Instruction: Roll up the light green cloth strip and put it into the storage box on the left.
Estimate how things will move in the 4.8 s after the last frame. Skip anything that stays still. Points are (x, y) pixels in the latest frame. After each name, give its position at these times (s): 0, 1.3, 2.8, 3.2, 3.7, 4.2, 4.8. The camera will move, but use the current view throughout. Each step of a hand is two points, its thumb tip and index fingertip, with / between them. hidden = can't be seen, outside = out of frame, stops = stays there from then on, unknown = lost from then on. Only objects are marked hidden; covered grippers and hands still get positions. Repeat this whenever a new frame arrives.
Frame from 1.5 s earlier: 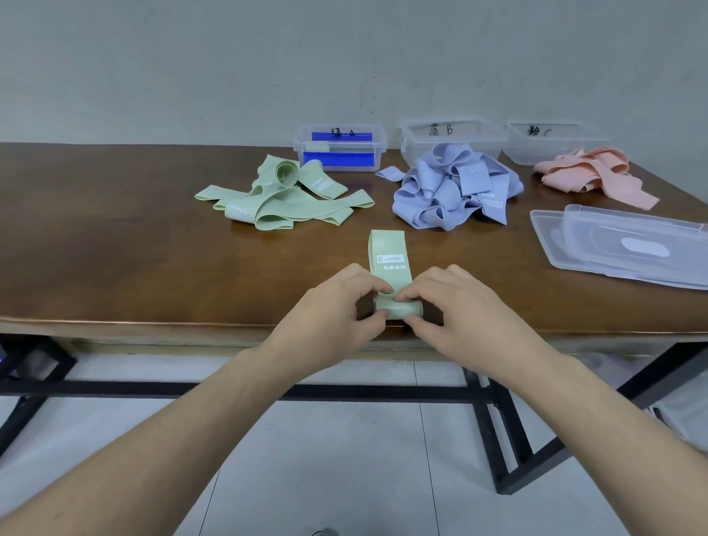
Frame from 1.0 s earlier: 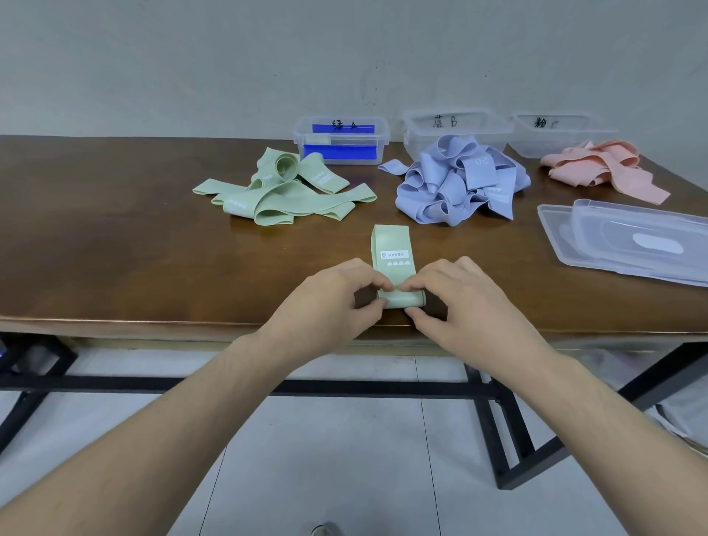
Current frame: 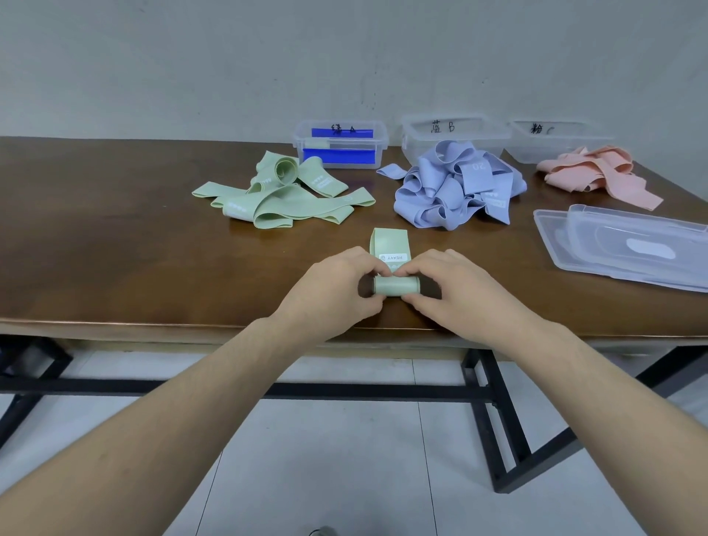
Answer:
light green band: (395, 276) (396, 290) (400, 299) (400, 293) (398, 287) (399, 273) (415, 260)
left hand: (380, 295)/(390, 275) (382, 298)/(390, 286) (385, 309)/(397, 287) (387, 298)/(397, 281) (385, 300)/(396, 273) (384, 276)/(393, 261) (422, 256)/(420, 231)
right hand: (405, 296)/(393, 273) (406, 304)/(396, 283) (408, 307)/(399, 285) (408, 304)/(399, 282) (408, 295)/(396, 274) (406, 283)/(392, 257) (399, 290)/(423, 263)

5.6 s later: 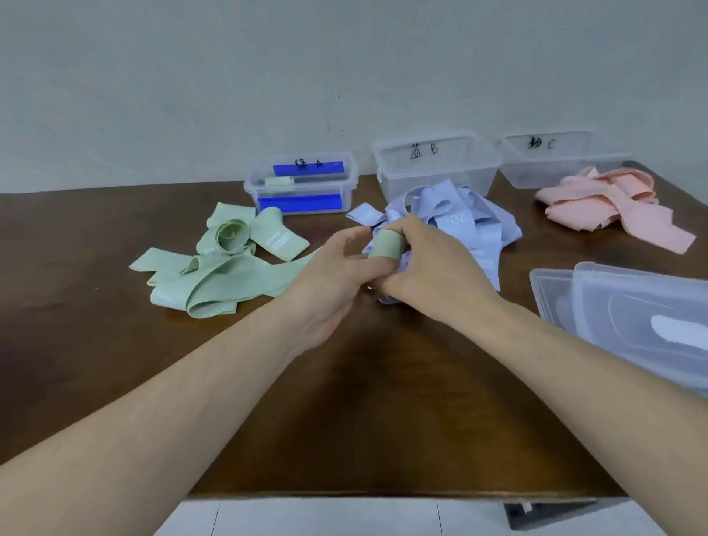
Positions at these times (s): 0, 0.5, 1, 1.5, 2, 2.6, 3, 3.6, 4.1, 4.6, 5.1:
light green band: (386, 248) (297, 185) (266, 162) (271, 190) stops
light green band: (277, 235) (277, 235) (277, 235) (277, 235) (277, 235) (277, 235) (277, 235) (294, 233) (333, 265) (303, 261) (311, 314)
left hand: (398, 266)/(377, 236) (298, 191)/(304, 182) (265, 168)/(269, 146) (262, 170)/(276, 179) (265, 173)/(273, 184) (261, 165)/(274, 166) (251, 203)/(251, 198) (271, 258)/(273, 226) (336, 275)/(325, 244) (289, 235)/(300, 234) (280, 236)/(289, 229)
right hand: (373, 275)/(382, 241) (298, 201)/(290, 177) (276, 174)/(271, 161) (277, 198)/(277, 189) (276, 197)/(279, 190) (278, 163)/(276, 166) (262, 216)/(279, 218) (290, 229)/(274, 213) (331, 238)/(329, 235) (314, 303)/(313, 292) (301, 320)/(297, 321)

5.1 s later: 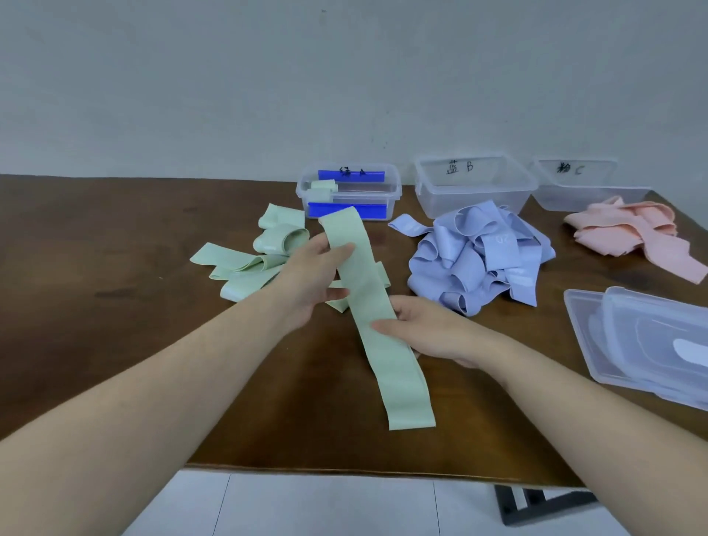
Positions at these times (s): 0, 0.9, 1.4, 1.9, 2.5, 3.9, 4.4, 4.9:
light green band: (375, 315) (402, 346) (408, 352) (410, 360) (408, 358) (405, 344) (404, 362) (402, 362)
left hand: (351, 243)/(358, 237) (374, 302)/(386, 286) (393, 389)/(402, 383) (425, 457)/(430, 446) (415, 454)/(423, 441) (406, 426)/(412, 406) (402, 447)/(412, 438) (403, 450)/(415, 431)
right hand: (368, 320)/(362, 320) (402, 340)/(419, 340) (429, 383)/(415, 376) (446, 456)/(431, 443) (433, 446)/(420, 438) (432, 429)/(421, 411) (430, 449)/(413, 434) (431, 439)/(417, 423)

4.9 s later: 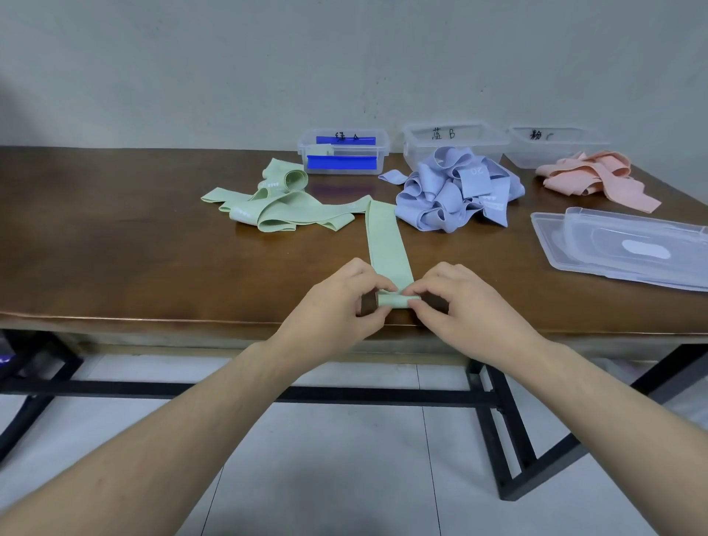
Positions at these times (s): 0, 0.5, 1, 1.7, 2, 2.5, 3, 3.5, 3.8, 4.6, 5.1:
light green band: (388, 255) (389, 251) (389, 265) (388, 261) (387, 258) (386, 255) (388, 274) (387, 273) (387, 271) (387, 266) (391, 285)
left hand: (387, 308)/(397, 292) (386, 297)/(395, 283) (382, 313)/(394, 299) (383, 304)/(392, 290) (381, 296)/(392, 281) (382, 290)/(390, 275) (385, 309)/(391, 294) (390, 309)/(393, 288) (383, 297)/(386, 286) (381, 289)/(389, 276) (387, 309)/(395, 292)
right hand: (411, 299)/(400, 292) (410, 298)/(398, 286) (410, 314)/(397, 300) (407, 306)/(395, 285) (410, 303)/(398, 288) (406, 292)/(396, 273) (407, 309)/(394, 294) (402, 307)/(392, 293) (404, 302)/(395, 279) (401, 292)/(393, 277) (406, 307)/(394, 293)

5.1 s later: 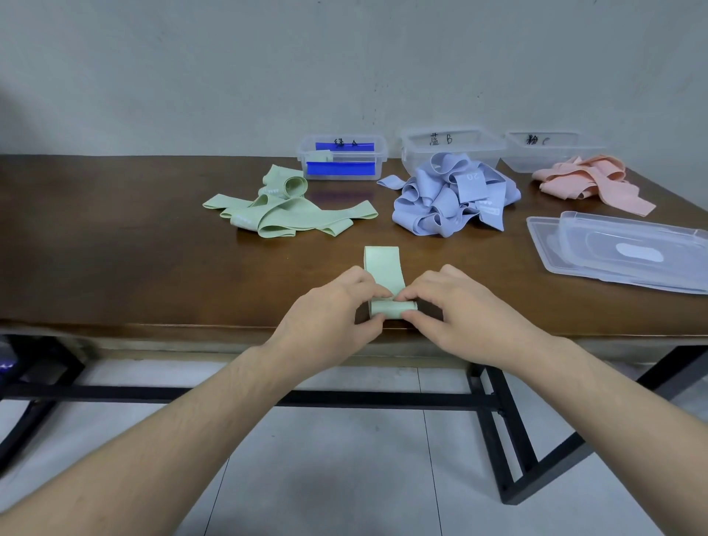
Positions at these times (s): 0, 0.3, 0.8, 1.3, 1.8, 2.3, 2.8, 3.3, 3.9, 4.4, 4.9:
light green band: (388, 290) (388, 291) (387, 287) (387, 282) (392, 296) (392, 290) (390, 281) (390, 271) (393, 235) (385, 215) (361, 185)
left hand: (385, 313)/(392, 296) (381, 307)/(390, 293) (379, 300)/(387, 285) (377, 293)/(386, 278) (382, 300)/(389, 286) (381, 298)/(387, 282) (379, 288)/(388, 269) (381, 273)/(388, 264) (401, 222)/(401, 212) (390, 208)/(388, 179) (363, 185)/(360, 173)
right hand: (402, 311)/(391, 297) (401, 311)/(387, 289) (401, 301)/(386, 282) (398, 293)/(388, 278) (402, 306)/(391, 283) (400, 302)/(388, 281) (399, 284)/(388, 263) (395, 276)/(385, 263) (391, 248)/(405, 232) (399, 218)/(409, 218) (374, 183)/(363, 170)

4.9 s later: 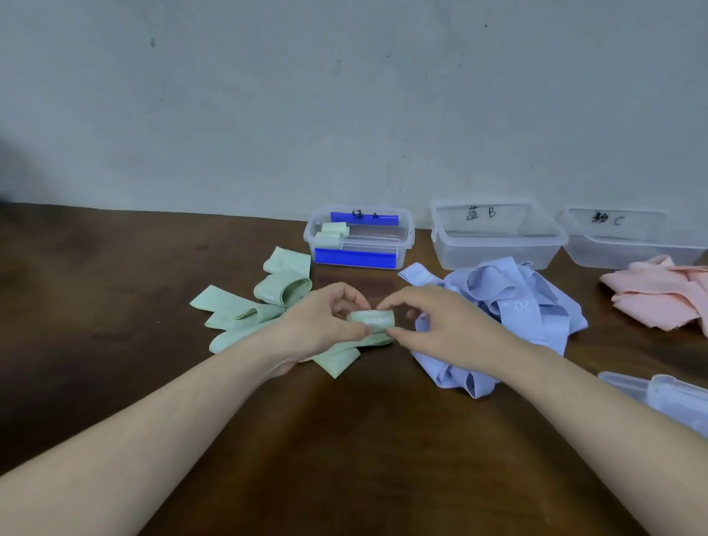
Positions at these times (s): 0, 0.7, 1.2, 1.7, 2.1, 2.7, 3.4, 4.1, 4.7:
light green band: (372, 320) (344, 228) (339, 241) (332, 251) (329, 249) (329, 241) stops
light green band: (360, 341) (360, 341) (360, 341) (360, 341) (360, 341) (360, 341) (360, 341) (362, 372) (363, 351)
left hand: (373, 331)/(370, 310) (318, 213)/(321, 216) (322, 219)/(333, 223) (328, 233)/(334, 229) (327, 230)/(335, 229) (333, 261)/(331, 263) (362, 352)/(358, 336) (367, 297)/(384, 282) (366, 283)/(367, 269)
right hand: (388, 330)/(375, 309) (350, 229)/(349, 224) (343, 234)/(344, 236) (340, 252)/(338, 246) (329, 240)/(341, 250) (339, 267)/(337, 265) (390, 345)/(391, 335) (377, 380)/(381, 364) (373, 340)/(372, 351)

